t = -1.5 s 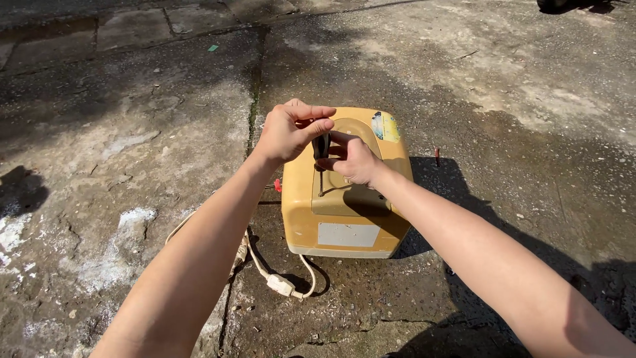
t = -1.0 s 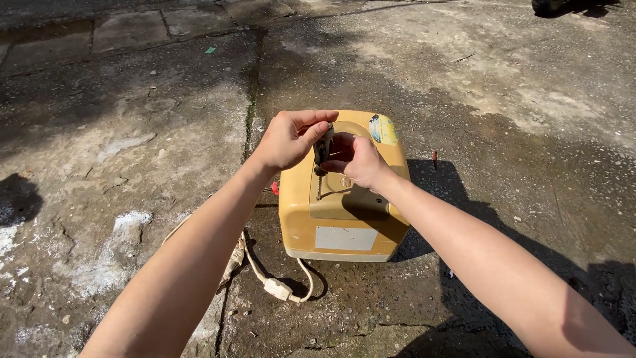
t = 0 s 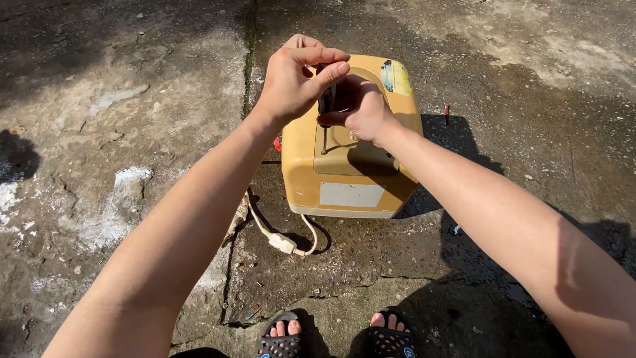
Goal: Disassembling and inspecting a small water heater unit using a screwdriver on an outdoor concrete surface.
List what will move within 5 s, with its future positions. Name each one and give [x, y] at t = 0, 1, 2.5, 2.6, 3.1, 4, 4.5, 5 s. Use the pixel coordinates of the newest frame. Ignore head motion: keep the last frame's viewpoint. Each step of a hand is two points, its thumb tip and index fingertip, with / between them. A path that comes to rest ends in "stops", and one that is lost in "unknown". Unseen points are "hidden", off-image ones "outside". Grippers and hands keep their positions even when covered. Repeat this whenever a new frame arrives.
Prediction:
screwdriver with grey and blue handle: [326, 104] [332, 106] [334, 104] [334, 104] [323, 107] [328, 113] [355, 127] [387, 94]
left hand: [347, 68]/[345, 57] [353, 74]/[353, 60] [350, 80]/[349, 54] [352, 84]/[348, 56] [321, 92]/[327, 57] [254, 277]/[253, 278] [262, 281]/[254, 283] [321, 262]/[317, 262]
right hand: [318, 122]/[328, 96] [321, 112]/[331, 100] [320, 115]/[332, 89] [319, 115]/[333, 89] [315, 123]/[319, 109] [376, 316]/[386, 320] [379, 324]/[393, 331] [397, 74]/[400, 72]

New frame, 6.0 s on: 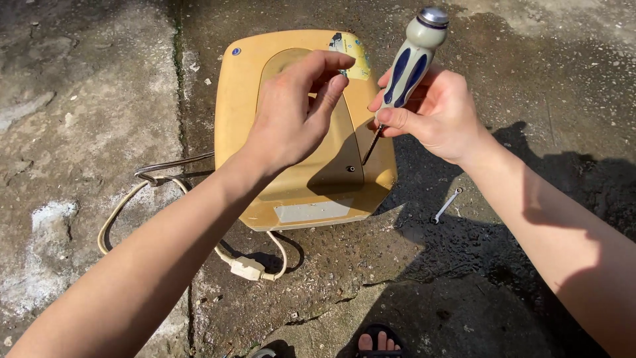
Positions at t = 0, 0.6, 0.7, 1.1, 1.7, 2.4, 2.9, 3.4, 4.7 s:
screwdriver with grey and blue handle: [399, 87] [382, 103] [380, 103] [362, 101] [344, 94] [331, 98] [313, 91] [366, 111] [359, 125]
left hand: [345, 86]/[352, 71] [401, 91]/[404, 34] [399, 104]/[405, 40] [387, 94]/[377, 35] [368, 73]/[341, 29] [352, 116]/[310, 32] [339, 109]/[289, 34] [364, 137]/[369, 51] [398, 99]/[408, 83]
right hand: [381, 114]/[381, 83] [357, 138]/[362, 124] [358, 138]/[371, 120] [366, 172]/[359, 163] [363, 175]/[355, 171] [360, 180]/[358, 172] [357, 179]/[355, 168] [365, 155]/[356, 140] [337, 134]/[344, 100]

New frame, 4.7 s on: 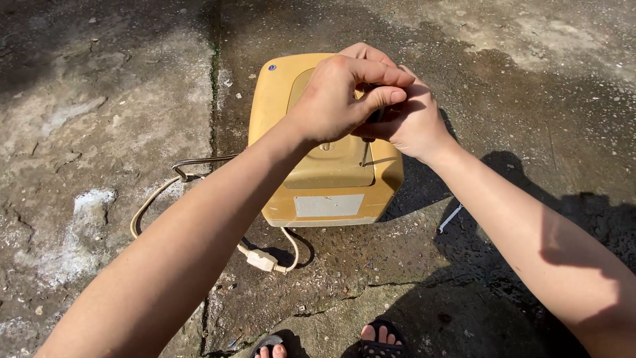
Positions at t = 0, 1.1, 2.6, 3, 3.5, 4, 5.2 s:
screwdriver with grey and blue handle: [374, 117] [376, 118] [364, 115] [373, 121] [367, 123] [385, 124] [369, 137]
left hand: [403, 94]/[411, 84] [398, 83]/[410, 67] [374, 77]/[389, 57] [368, 102]/[406, 67] [404, 100]/[373, 62] [368, 123]/[413, 103] [398, 100]/[408, 92]
right hand: [355, 128]/[363, 101] [349, 177]/[357, 134] [363, 189]/[359, 146] [360, 189]/[361, 148] [386, 148]/[388, 103] [366, 125]/[379, 99] [351, 134]/[365, 132]

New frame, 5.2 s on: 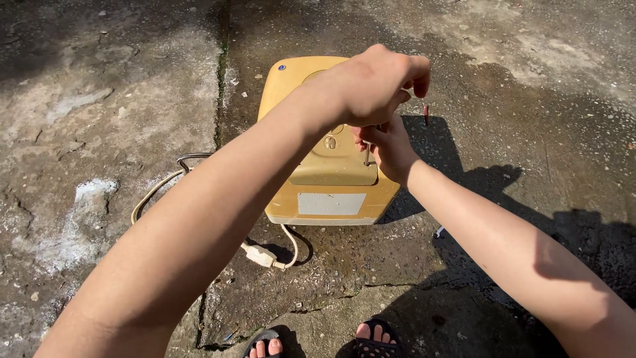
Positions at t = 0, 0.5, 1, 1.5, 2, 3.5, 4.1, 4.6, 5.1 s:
screwdriver with grey and blue handle: [372, 134] [364, 109] [357, 93] [340, 107] [306, 81] [303, 120] [298, 131] stops
left hand: [402, 99]/[412, 92] [366, 111]/[378, 75] [357, 74]/[354, 39] [356, 90]/[341, 82] [339, 104]/[328, 105] [298, 124]/[316, 81] [315, 102]/[300, 69] [331, 76]/[301, 73] [346, 54]/[292, 89]
right hand: [355, 131]/[368, 130] [362, 159]/[368, 161] [372, 165]/[372, 150] [368, 160]/[364, 156] [368, 162]/[363, 158] [367, 174]/[364, 166] [369, 172]/[367, 162] [344, 135]/[339, 127] [289, 137]/[309, 120]

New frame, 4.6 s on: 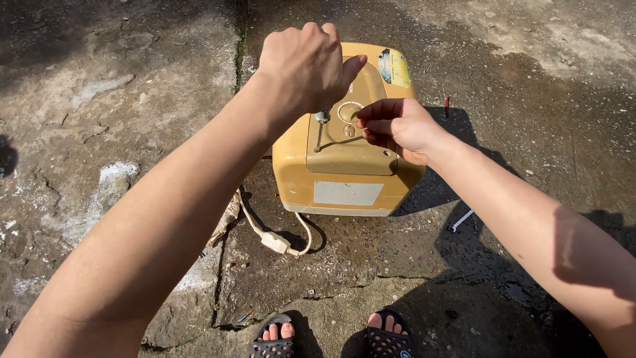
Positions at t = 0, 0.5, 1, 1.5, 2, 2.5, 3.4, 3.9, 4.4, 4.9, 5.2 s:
screwdriver with grey and blue handle: [322, 116] [318, 119] [323, 103] [325, 101] [315, 105] [320, 105] [320, 103] [327, 92] [318, 98] [309, 102] [308, 101]
left hand: [356, 64]/[325, 61] [373, 41]/[316, 77] [375, 71]/[327, 48] [351, 83]/[329, 64] [346, 59]/[318, 49] [370, 57]/[319, 54] [355, 76]/[326, 49] [331, 76]/[327, 50] [359, 50]/[305, 51] [347, 51]/[318, 47] [338, 58]/[297, 65]
right hand: [366, 125]/[361, 117] [311, 126]/[332, 109] [311, 118]/[332, 109] [304, 113]/[322, 96] [308, 106]/[321, 92] [309, 114]/[341, 107] [315, 113]/[333, 94] [321, 102]/[332, 100] [312, 102]/[326, 92] [300, 112]/[318, 101] [300, 118]/[317, 105]

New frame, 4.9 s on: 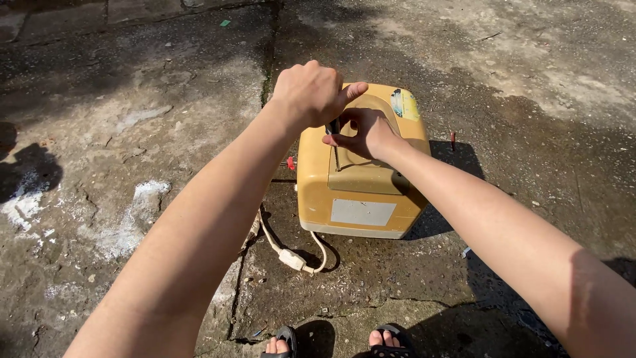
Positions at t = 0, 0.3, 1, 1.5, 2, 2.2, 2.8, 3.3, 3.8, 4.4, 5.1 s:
screwdriver with grey and blue handle: [333, 128] [332, 128] [344, 124] [342, 123] [342, 124] [342, 126] [339, 123] [336, 122] [325, 117] [299, 95] [344, 143]
left hand: [368, 89]/[343, 86] [360, 94]/[326, 99] [355, 111]/[366, 82] [358, 98]/[338, 88] [375, 106]/[335, 85] [366, 127]/[355, 85] [351, 141]/[339, 118] [348, 145]/[334, 137] [337, 151]/[328, 144] [322, 123]/[319, 121] [335, 182]/[325, 166]
right hand: [324, 137]/[340, 129] [325, 141]/[338, 132] [339, 128]/[348, 130] [343, 123]/[344, 134] [333, 141]/[343, 137] [334, 142]/[339, 144] [339, 164]/[341, 167] [342, 171]/[342, 166] [349, 174]/[340, 164] [365, 163]/[377, 169] [370, 194]/[382, 169]

